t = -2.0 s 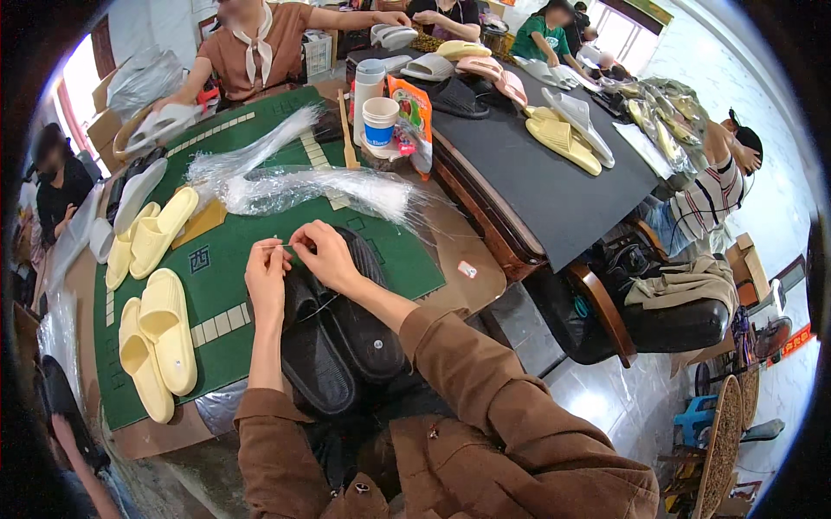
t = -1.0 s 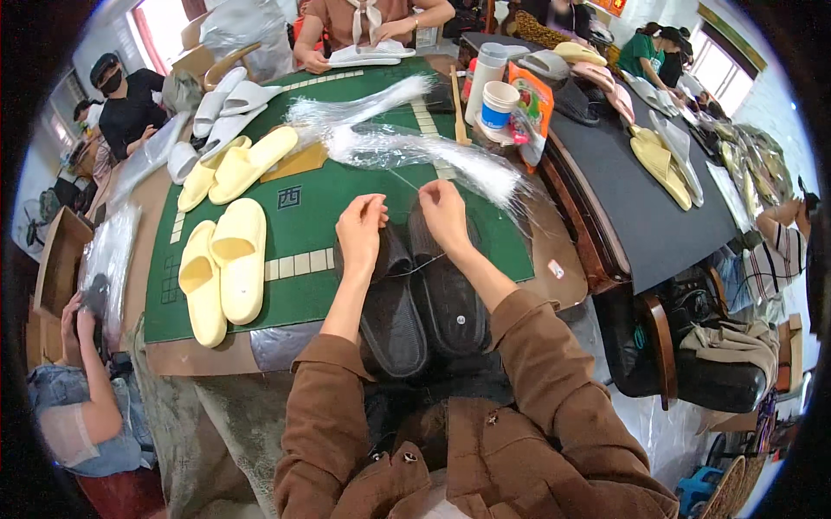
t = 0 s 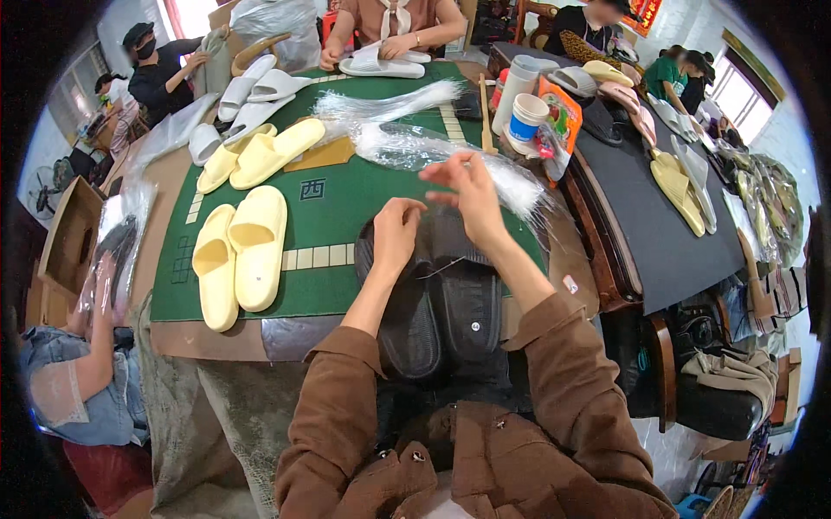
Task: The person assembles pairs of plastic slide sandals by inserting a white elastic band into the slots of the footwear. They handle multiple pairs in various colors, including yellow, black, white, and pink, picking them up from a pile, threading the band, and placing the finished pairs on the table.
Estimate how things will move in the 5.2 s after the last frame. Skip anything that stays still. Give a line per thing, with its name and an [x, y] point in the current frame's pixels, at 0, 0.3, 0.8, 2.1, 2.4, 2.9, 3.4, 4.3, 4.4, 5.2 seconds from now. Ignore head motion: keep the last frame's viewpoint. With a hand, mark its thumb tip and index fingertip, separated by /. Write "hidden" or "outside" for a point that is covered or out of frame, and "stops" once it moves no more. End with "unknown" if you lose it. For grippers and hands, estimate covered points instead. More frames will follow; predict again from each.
black slide sandal: [406, 311] [406, 311] [406, 311] [188, 251] [192, 237] [190, 257] stops
black slide sandal: [465, 289] [465, 289] [465, 289] [224, 244] [227, 239] [233, 245] stops
yellow slide sandal: [678, 195] [678, 195] [678, 195] [678, 195] [678, 195] [677, 195] [650, 212] [650, 236] [650, 236] [491, 287]
yellow slide sandal: [679, 166] [679, 166] [679, 166] [679, 166] [679, 166] [679, 166] [679, 166] [676, 207] [666, 207] [548, 255]
left hand: [415, 210]/[420, 206] [415, 212]/[418, 208] [438, 235]/[442, 219] [207, 266]/[209, 241] [205, 261]/[203, 236] [389, 288]/[394, 259] [395, 287]/[397, 262] [402, 285]/[404, 263] [400, 286]/[402, 263] [392, 268]/[392, 247]
right hand: [458, 156]/[452, 161] [583, 110]/[574, 113] [705, 210]/[701, 206] [641, 228]/[641, 228] [671, 231]/[668, 232] [678, 208]/[688, 207] [653, 234]/[658, 234] [664, 216]/[673, 206] [663, 214]/[670, 207] [517, 266]/[529, 267]

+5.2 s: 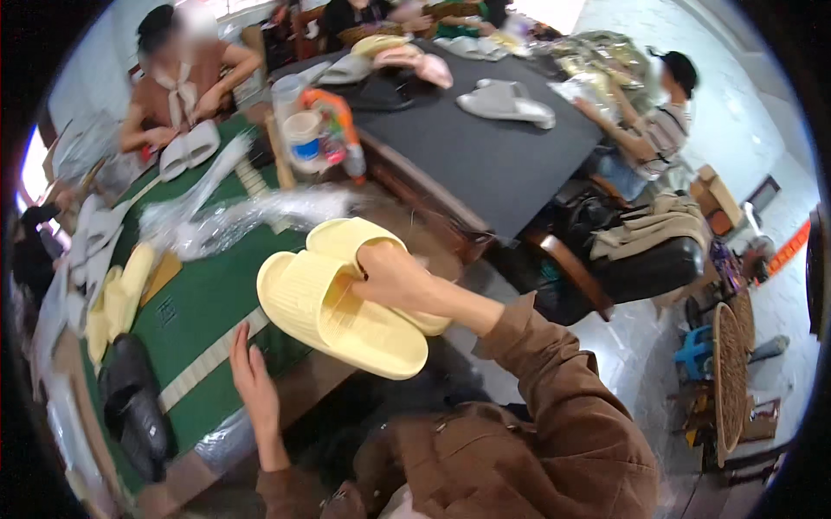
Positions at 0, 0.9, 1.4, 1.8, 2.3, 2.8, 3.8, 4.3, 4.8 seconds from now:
yellow slide sandal: [338, 315] [266, 354] [266, 354] [266, 354] [266, 354] [270, 349] [276, 350] stops
yellow slide sandal: [370, 257] [312, 317] [312, 317] [312, 317] [312, 317] [311, 313] [315, 324] stops
thin white plastic band: hidden [315, 381] [334, 381] [321, 379] [330, 348] [300, 335] [298, 320] [266, 275] [247, 282]
left hand: [253, 346]/[245, 326] [310, 373]/[285, 322] [303, 413]/[302, 406] [273, 419]/[268, 410] [306, 370]/[287, 350] [314, 333]/[274, 321] [319, 330]/[293, 330] stops
right hand: [350, 282]/[366, 274] [317, 355]/[320, 372] [379, 324]/[367, 320] [383, 323]/[374, 317] [368, 321]/[366, 317] [312, 321]/[296, 304] [306, 277]/[293, 273] [259, 260]/[260, 256] [248, 276]/[256, 271]

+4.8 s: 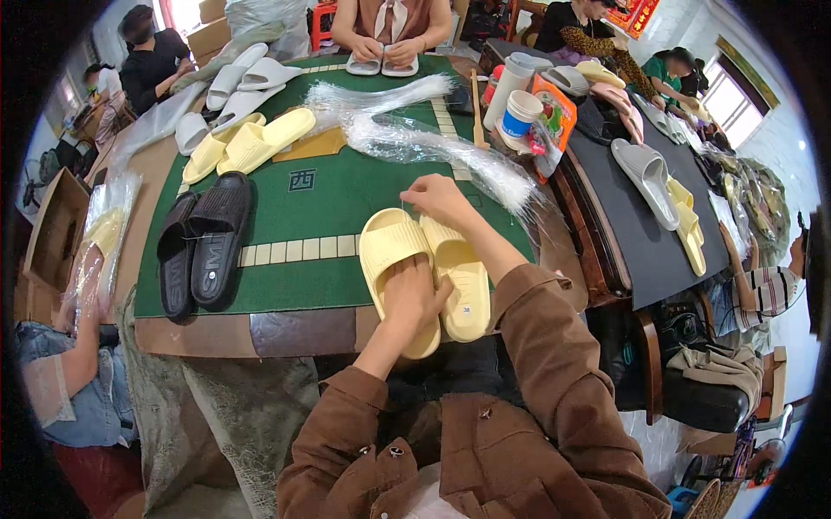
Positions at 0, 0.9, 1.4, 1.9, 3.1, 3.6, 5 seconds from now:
yellow slide sandal: [458, 274] [458, 274] [458, 274] [458, 274] [458, 274] [458, 274] [480, 276]
thin white plastic band: [403, 202] [421, 180] [417, 188] [411, 188] [412, 192] [414, 191] hidden
left hand: [446, 279]/[420, 266] [411, 193]/[411, 183] [414, 195]/[413, 197] [412, 196]/[410, 197] [407, 199]/[406, 196] [423, 204]/[418, 204] [472, 287]/[486, 250]
right hand: [405, 198]/[412, 198] [428, 180]/[427, 172] [428, 182]/[428, 173] [420, 185]/[417, 174] [423, 183]/[415, 182] [423, 177]/[411, 175] [676, 224]/[680, 220]

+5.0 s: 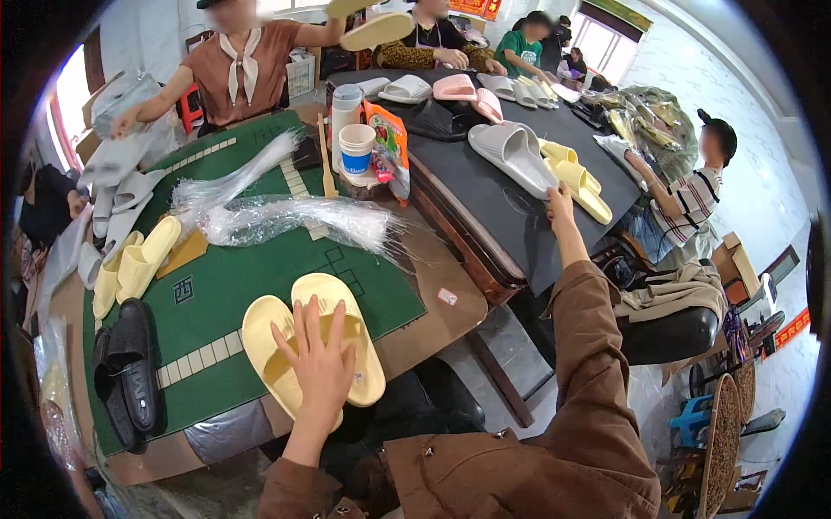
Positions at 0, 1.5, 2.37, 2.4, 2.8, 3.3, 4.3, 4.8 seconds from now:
yellow slide sandal: [282, 359] [150, 393] [105, 403] stops
yellow slide sandal: [343, 337] [181, 364] [125, 380] stops
light gray slide sandal: [513, 160] [500, 226] [264, 370] [263, 372] [249, 359] [270, 368] [255, 373] [255, 373]
light gray slide sandal: hidden [505, 190] [306, 322] [304, 323] [302, 328] [330, 331] [312, 341] [279, 354]
left hand: [347, 346]/[341, 308] [214, 382]/[195, 349] [212, 355]/[200, 336] [226, 353]/[214, 332] [234, 328]/[227, 302] [275, 335]/[259, 309] outside [357, 391]/[351, 358]
right hand: [550, 184]/[554, 177] [513, 206]/[507, 191] [285, 344]/[288, 323] [286, 351]/[287, 328] [315, 278]/[303, 275] [314, 273]/[307, 269] [316, 289]/[294, 280] [345, 342]/[301, 312]

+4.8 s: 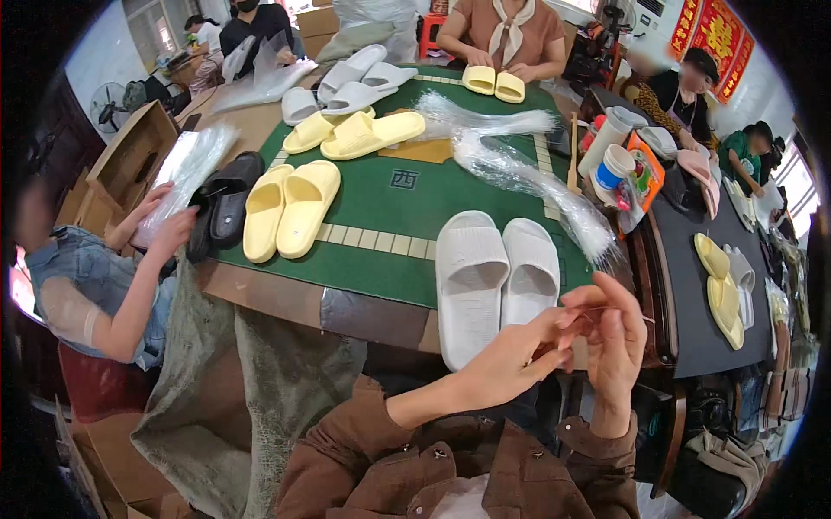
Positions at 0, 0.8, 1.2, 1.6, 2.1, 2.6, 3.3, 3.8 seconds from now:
light gray slide sandal: [530, 275] [530, 275] [530, 294] [527, 294] [533, 303] stops
thin white plastic band: [587, 311] [513, 318] [505, 292] [505, 297] [515, 285] [471, 222] [526, 223] [503, 217]
left hand: [562, 355]/[572, 328] [495, 325]/[486, 323] [502, 294]/[485, 263] [512, 301]/[488, 272] [513, 285]/[492, 270] [515, 290]/[497, 279] stops
right hand: [613, 311]/[594, 269] [537, 309]/[536, 298] [511, 287]/[514, 275] [516, 272]/[509, 267] [543, 292]/[537, 278] [481, 213]/[489, 213] [526, 223]/[531, 220] [512, 220]/[514, 217]

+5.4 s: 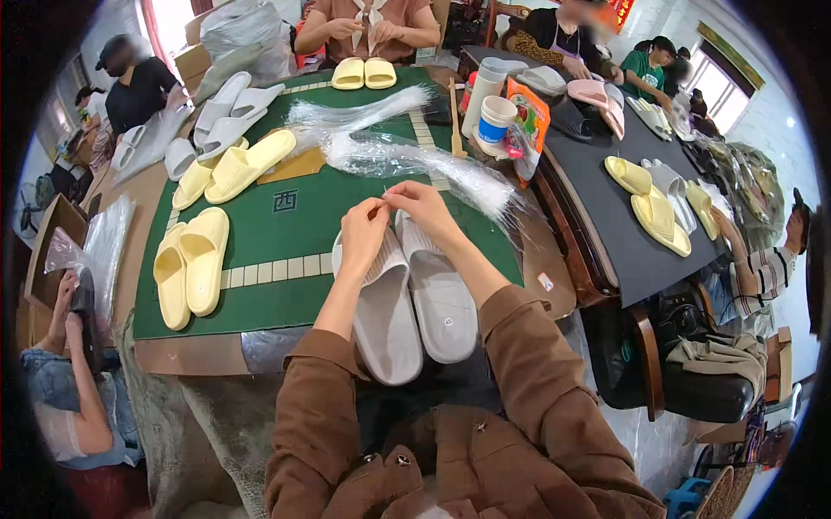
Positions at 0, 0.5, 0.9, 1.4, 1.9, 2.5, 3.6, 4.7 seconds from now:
light gray slide sandal: [380, 309] [380, 309] [380, 309] [380, 309] [381, 314] [379, 312] [377, 315] [356, 284]
light gray slide sandal: [439, 291] [439, 291] [439, 291] [439, 291] [439, 291] [439, 291] [439, 291] [416, 300]
yellow slide sandal: [661, 222] [661, 222] [661, 222] [661, 222] [661, 222] [624, 224] [598, 223] [443, 295]
yellow slide sandal: [630, 176] [630, 176] [630, 176] [630, 176] [630, 176] [630, 176] [615, 202] [483, 265]
thin white plastic band: [386, 199] [388, 201] [388, 202] [411, 195] hidden hidden hidden hidden
left hand: [384, 205]/[386, 208] [382, 207]/[384, 210] [379, 211]/[382, 213] [382, 210]/[384, 212] [385, 215]/[387, 219] [386, 215]/[386, 220] [380, 217]/[381, 222] [401, 310]/[396, 283]
right hand: [389, 196]/[388, 195] [393, 192]/[390, 192] [395, 190]/[394, 191] [440, 170]/[439, 172] [630, 193]/[627, 192] [633, 221]/[634, 221] [610, 208]/[616, 205] [473, 277]/[480, 266]

